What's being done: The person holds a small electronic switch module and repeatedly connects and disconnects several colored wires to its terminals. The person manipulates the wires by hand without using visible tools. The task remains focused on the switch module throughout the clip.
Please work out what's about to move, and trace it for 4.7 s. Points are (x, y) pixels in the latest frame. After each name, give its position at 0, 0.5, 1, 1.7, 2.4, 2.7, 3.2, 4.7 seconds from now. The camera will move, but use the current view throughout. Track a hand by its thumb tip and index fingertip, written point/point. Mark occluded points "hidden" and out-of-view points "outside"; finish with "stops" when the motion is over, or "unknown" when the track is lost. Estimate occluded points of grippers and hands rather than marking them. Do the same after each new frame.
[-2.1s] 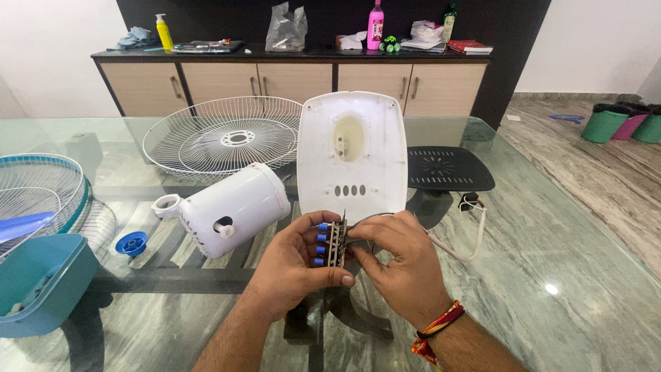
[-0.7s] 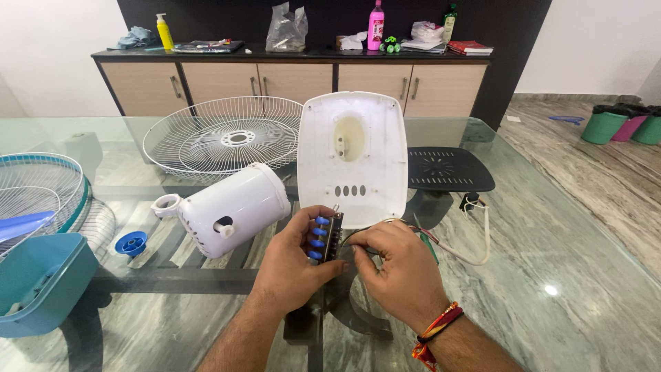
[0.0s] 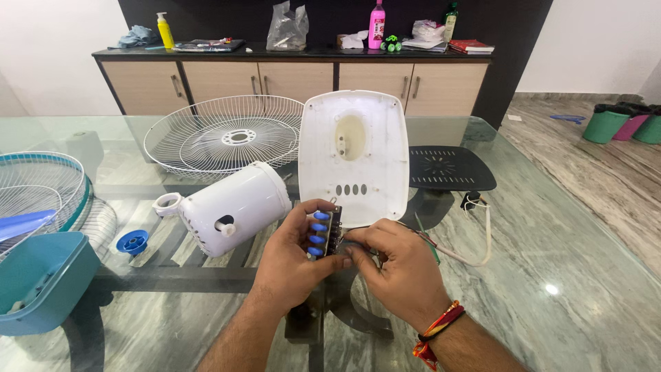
left hand: (352, 264)/(336, 207) (348, 261)/(331, 209) (341, 250)/(332, 210) (334, 250)/(329, 214) (336, 254)/(331, 218) (340, 255)/(333, 217) (334, 253)/(331, 223) (337, 259)/(333, 225)
right hand: (354, 252)/(348, 237) (351, 250)/(348, 246) (357, 250)/(349, 243) (356, 249)/(351, 249) (354, 258)/(352, 252) (350, 258)/(349, 252) (349, 256)/(346, 253) (362, 245)/(362, 239)

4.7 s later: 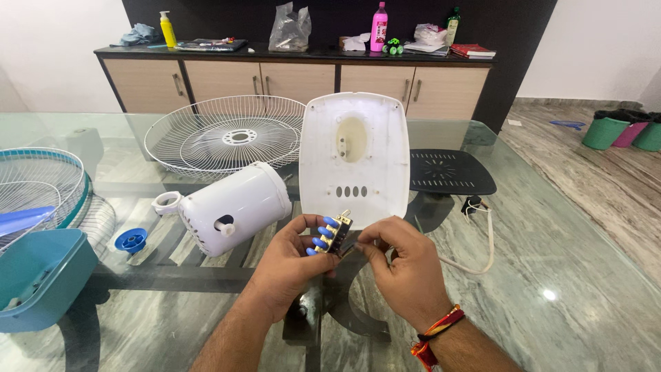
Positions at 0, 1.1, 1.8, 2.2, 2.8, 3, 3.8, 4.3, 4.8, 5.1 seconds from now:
left hand: (336, 259)/(332, 225) (338, 256)/(325, 214) (330, 250)/(329, 217) (333, 254)/(330, 219) (333, 253)/(332, 221) (332, 253)/(333, 220) (331, 233)/(324, 211) (336, 255)/(312, 214) (349, 256)/(340, 252) (344, 249)/(341, 246)
right hand: (361, 245)/(361, 240) (350, 263)/(349, 260) (350, 264)/(344, 260) (351, 266)/(345, 260) (350, 267)/(344, 262) (350, 266)/(346, 262) (357, 255)/(352, 254) (357, 254)/(351, 250) stops

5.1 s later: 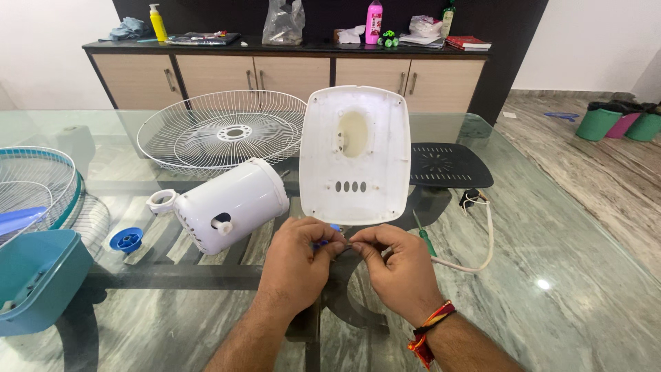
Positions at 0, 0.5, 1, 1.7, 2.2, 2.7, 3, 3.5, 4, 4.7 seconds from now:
left hand: (340, 245)/(338, 242) (345, 243)/(336, 243) (318, 224)/(313, 225) (332, 243)/(330, 236) (333, 232)/(327, 240) (327, 217)/(326, 254) (339, 250)/(333, 244) (334, 247)/(331, 245) (334, 253)/(326, 224) (317, 239)/(320, 220)

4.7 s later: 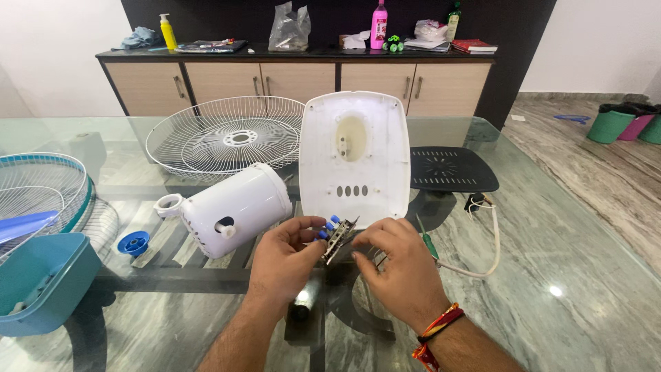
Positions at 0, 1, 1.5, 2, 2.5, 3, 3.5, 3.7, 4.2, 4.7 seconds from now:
switch module with blue buttons: (337, 238) (343, 253) (341, 260) (342, 261) (339, 261) (340, 253) (331, 250) (327, 253) stops
thin colored wires: (352, 247) (354, 251) (353, 256) (356, 265) (353, 262) (355, 261) (355, 254) (352, 251) (349, 249) (352, 245)
white power cord with black plug: (493, 271) (502, 276) (501, 275) (500, 278) (502, 277) (504, 279) (498, 271) stops
left hand: (323, 243)/(326, 224) (335, 251)/(339, 247) (338, 252)/(333, 254) (337, 256)/(336, 254) (338, 250)/(342, 250) (340, 270)/(334, 248) (345, 262)/(349, 236) (350, 260)/(348, 249) (342, 256)/(335, 259) (347, 253)/(344, 246)
right hand: (356, 257)/(358, 248) (358, 257)/(360, 253) (355, 261)/(357, 259) (356, 276)/(353, 268) (352, 269)/(349, 260) (354, 267)/(355, 266) (365, 255)/(358, 251) (359, 253)/(358, 253) (354, 257)/(354, 254) (358, 253)/(357, 249)

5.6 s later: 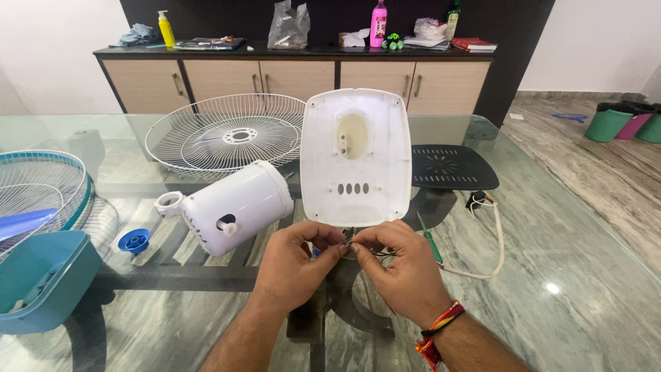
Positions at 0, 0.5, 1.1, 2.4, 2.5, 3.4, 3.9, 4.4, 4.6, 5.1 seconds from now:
switch module with blue buttons: (328, 248) (336, 248) (336, 250) (344, 253) (344, 254) (335, 239) (334, 237) (333, 237) (335, 238) (329, 234)
left hand: (343, 247)/(341, 239) (332, 248)/(332, 240) (339, 244)/(336, 241) (335, 251)/(333, 247) (335, 245)/(331, 245) (354, 264)/(340, 216) (354, 261)/(343, 216) (347, 256)/(338, 208) (347, 259)/(343, 213) (350, 251)/(333, 214)

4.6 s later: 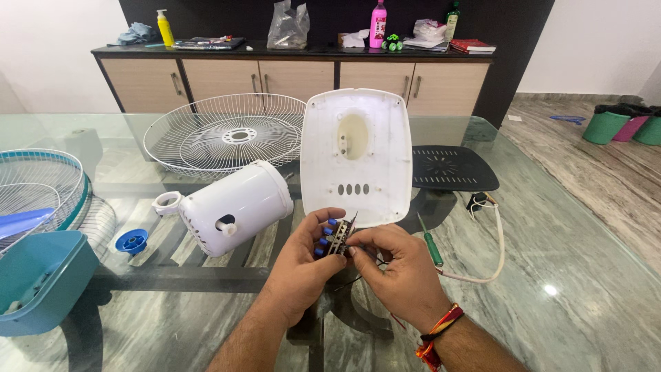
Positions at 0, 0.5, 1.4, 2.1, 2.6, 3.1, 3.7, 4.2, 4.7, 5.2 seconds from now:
switch module with blue buttons: (336, 239) (330, 235) (329, 234) (328, 253) (324, 252) (324, 252) (327, 259) (328, 254) stops
left hand: (347, 260)/(343, 214) (351, 252)/(333, 215) (349, 252)/(330, 217) (349, 260)/(328, 214) (342, 259)/(327, 215) (341, 259)/(326, 214) (339, 256)/(318, 211) (335, 263)/(343, 239) (338, 250)/(343, 239) (331, 245)/(334, 240)
right hand: (356, 256)/(350, 245) (357, 253)/(353, 245) (357, 257)/(354, 256) (359, 253)/(357, 248) (359, 257)/(356, 257) (350, 257)/(341, 249) (367, 245)/(356, 240) (355, 253)/(352, 248) stops

